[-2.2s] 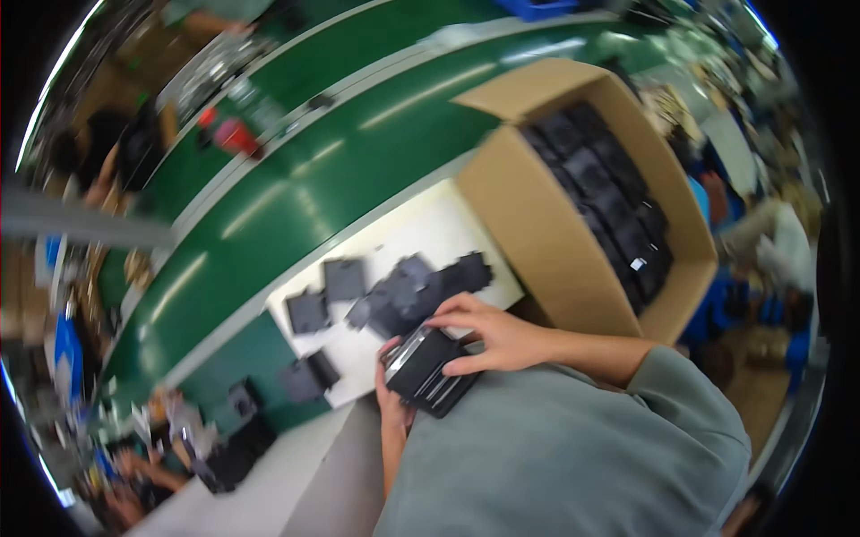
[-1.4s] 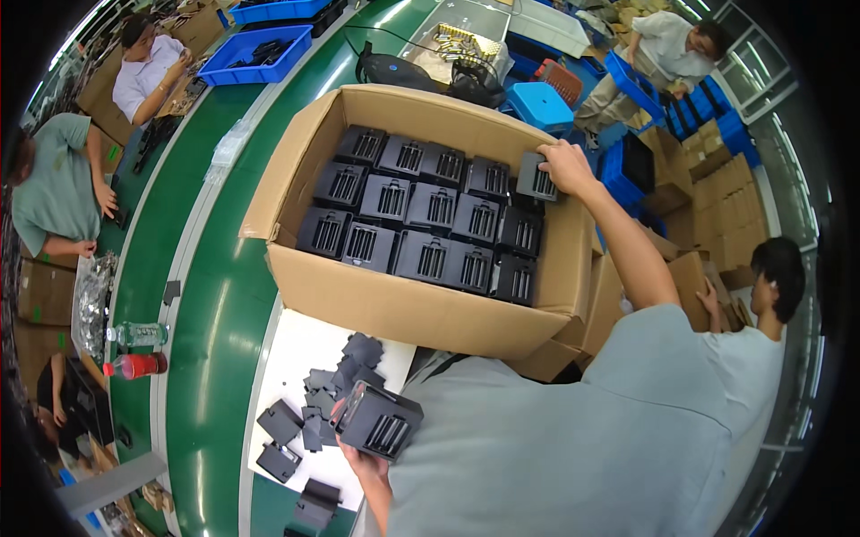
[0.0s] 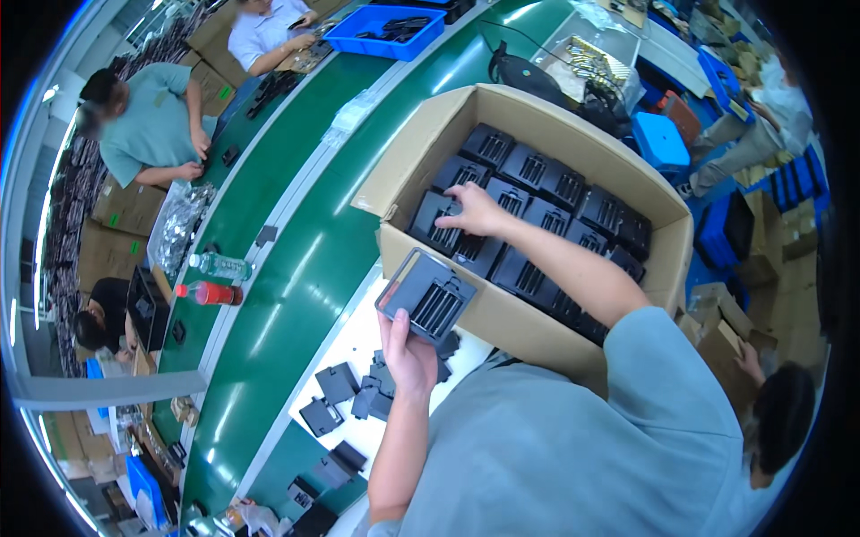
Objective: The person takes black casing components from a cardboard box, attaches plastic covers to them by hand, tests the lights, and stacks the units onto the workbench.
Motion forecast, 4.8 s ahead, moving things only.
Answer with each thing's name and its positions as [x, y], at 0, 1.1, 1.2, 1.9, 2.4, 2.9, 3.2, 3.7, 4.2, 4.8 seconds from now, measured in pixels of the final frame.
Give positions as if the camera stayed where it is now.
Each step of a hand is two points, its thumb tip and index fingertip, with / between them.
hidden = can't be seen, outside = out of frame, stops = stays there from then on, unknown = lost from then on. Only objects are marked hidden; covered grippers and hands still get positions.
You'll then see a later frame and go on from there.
black slotted casing: [427, 295] [425, 290] [445, 230] [458, 174] stops
left hand: [396, 312]/[394, 285] [392, 328]/[378, 302] [401, 327]/[388, 298] [408, 367]/[409, 356] [410, 365]/[415, 355] [413, 366]/[418, 357] [416, 366]/[420, 358] [405, 380]/[411, 374] [397, 448]/[400, 438] [429, 494]/[427, 486]
right hand: [441, 222]/[451, 198] [439, 279]/[437, 236] [454, 220]/[455, 199] [460, 176]/[474, 156] [464, 210]/[465, 151] [469, 209]/[462, 147] [476, 208]/[463, 148] [375, 532]/[342, 517] [295, 530]/outside [327, 493]/[297, 474]

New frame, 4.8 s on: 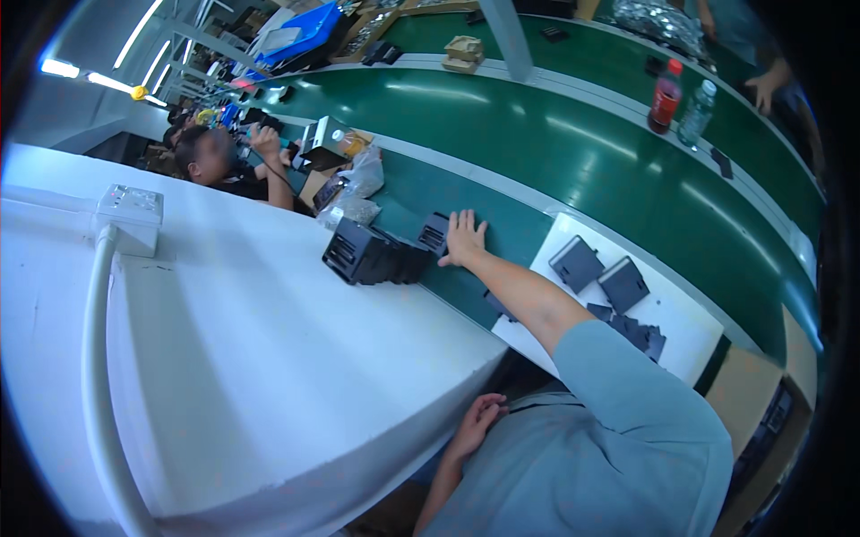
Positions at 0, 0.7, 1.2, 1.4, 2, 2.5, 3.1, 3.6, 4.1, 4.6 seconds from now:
black slotted casing: [437, 234] [474, 223] hidden hidden [794, 405] hidden hidden hidden hidden hidden
black slotted casing: [352, 251] [352, 251] [352, 251] [352, 251] [352, 251] [352, 251] [350, 247] [370, 239] [379, 218] [397, 219]
black slotted casing: [383, 259] [383, 259] [383, 259] [383, 259] [383, 259] [383, 259] [383, 259] [383, 259] [383, 259] [370, 232]
left hand: [496, 406]/[501, 397] [507, 385]/[514, 380] [559, 351]/[565, 348] [584, 350]/[587, 348] [585, 353]/[588, 349] [545, 386]/[552, 380] [493, 406]/[498, 399] stops
right hand: [441, 261]/[455, 218] [476, 252]/[502, 208] unknown

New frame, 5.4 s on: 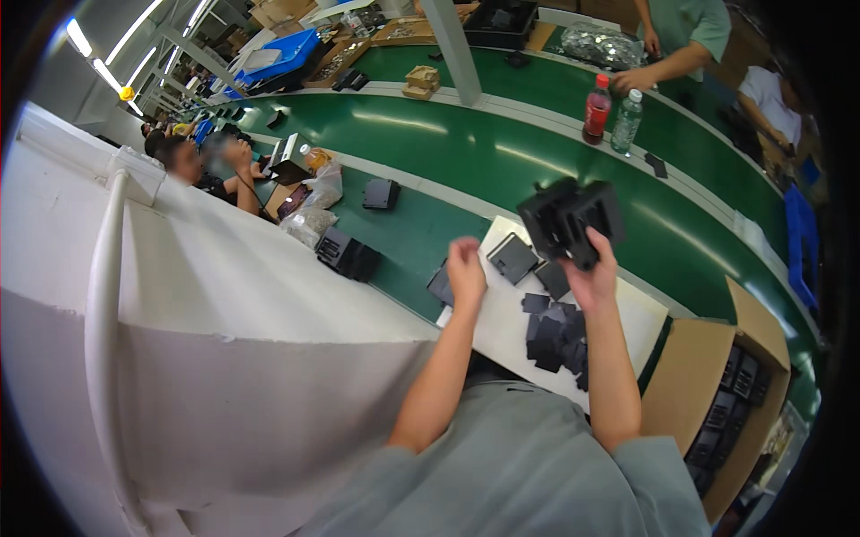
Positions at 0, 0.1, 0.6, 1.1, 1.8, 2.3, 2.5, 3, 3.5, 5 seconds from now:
black slotted casing: [591, 222] [632, 243] [735, 452] [735, 419] [747, 437] [737, 416] [737, 416] [737, 416] [731, 409] [755, 414]
black slotted casing: [550, 219] [585, 236] [722, 435] [703, 415] [707, 419] [713, 410] [715, 414] [703, 403] [711, 407] [711, 407]
black slotted casing: [380, 193] [380, 193] hidden hidden hidden hidden hidden [480, 141] [686, 290] [714, 399]
left hand: [475, 252]/[476, 248] [454, 215]/[446, 210] [386, 187]/[374, 165] [384, 204]/[373, 194] [378, 206]/[374, 200] [386, 215]/[379, 204] [390, 203]/[376, 189] [483, 123]/[472, 117] [663, 252]/[663, 245] [665, 379]/[683, 345]
right hand: [591, 231]/[578, 219] [627, 252]/[615, 238] [728, 457]/[744, 450] [728, 427]/[740, 411] [746, 436]/[757, 439] [714, 415]/[740, 403] [718, 412]/[736, 410] [686, 401]/[717, 401] [719, 409]/[741, 411] [657, 410]/[707, 375]

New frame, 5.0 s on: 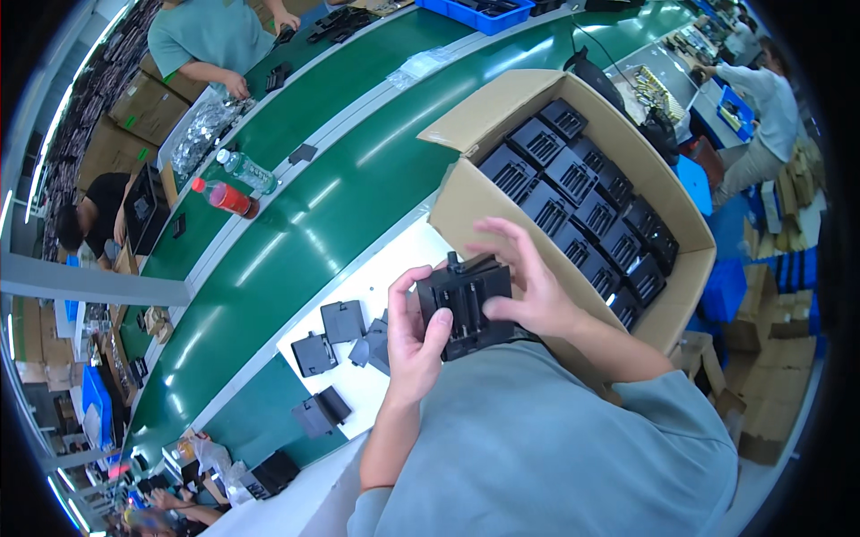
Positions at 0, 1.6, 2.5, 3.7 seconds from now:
black slotted casing: [466, 307] [602, 143] hidden hidden
black slotted casing: [266, 479] [266, 479] [268, 479] [287, 447]
left hand: [447, 310]/[423, 269] [403, 392]/[406, 383] [417, 465]/[420, 456] [383, 449]/[380, 435]
right hand: [478, 332]/[476, 246] [597, 126]/[576, 104] [259, 483]/[270, 446] [298, 445]/[273, 418]

